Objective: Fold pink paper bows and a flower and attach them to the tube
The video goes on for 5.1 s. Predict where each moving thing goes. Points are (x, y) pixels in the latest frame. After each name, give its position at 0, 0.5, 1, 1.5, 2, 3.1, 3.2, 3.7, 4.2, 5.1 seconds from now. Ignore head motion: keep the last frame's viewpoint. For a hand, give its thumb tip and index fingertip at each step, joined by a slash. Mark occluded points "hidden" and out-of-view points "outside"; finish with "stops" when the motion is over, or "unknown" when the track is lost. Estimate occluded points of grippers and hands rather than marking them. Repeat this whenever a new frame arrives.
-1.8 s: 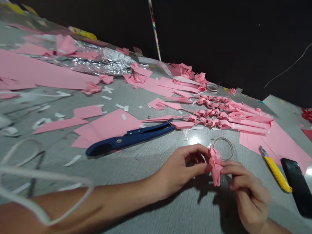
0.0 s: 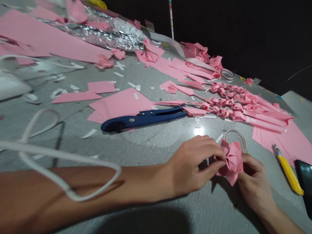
left hand: (226, 161)/(226, 165) (225, 161)/(228, 166) (224, 160)/(227, 167) (223, 159)/(223, 165) (223, 160)/(223, 165) (222, 159)/(226, 164) (222, 159)/(225, 165) (219, 157)/(221, 164) (221, 157)/(223, 165) (223, 157)/(224, 162)

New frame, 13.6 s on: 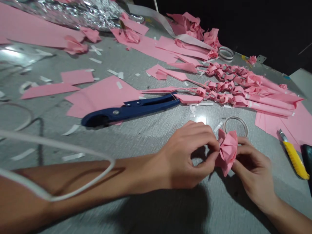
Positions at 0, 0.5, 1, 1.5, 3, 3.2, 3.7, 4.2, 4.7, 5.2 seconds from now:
left hand: (216, 149)/(218, 157) (218, 149)/(221, 157) (217, 149)/(220, 157) (219, 150)/(220, 160) (219, 148)/(220, 160) (218, 149)/(219, 159) (215, 147)/(216, 157) (217, 149)/(218, 159) (216, 149)/(217, 159) (208, 136)/(210, 143)

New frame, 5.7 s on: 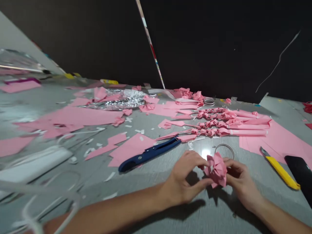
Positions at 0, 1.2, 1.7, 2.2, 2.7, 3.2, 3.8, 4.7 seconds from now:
pink paper flower: (216, 170) hidden hidden hidden (217, 163) (214, 163) (209, 185) (210, 184)

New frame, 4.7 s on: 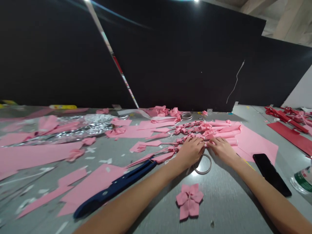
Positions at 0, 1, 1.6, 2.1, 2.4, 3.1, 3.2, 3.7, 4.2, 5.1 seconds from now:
right hand: (212, 148)/(206, 145) (209, 151)/(205, 147) (209, 150)/(205, 145) (207, 150)/(204, 147) stops

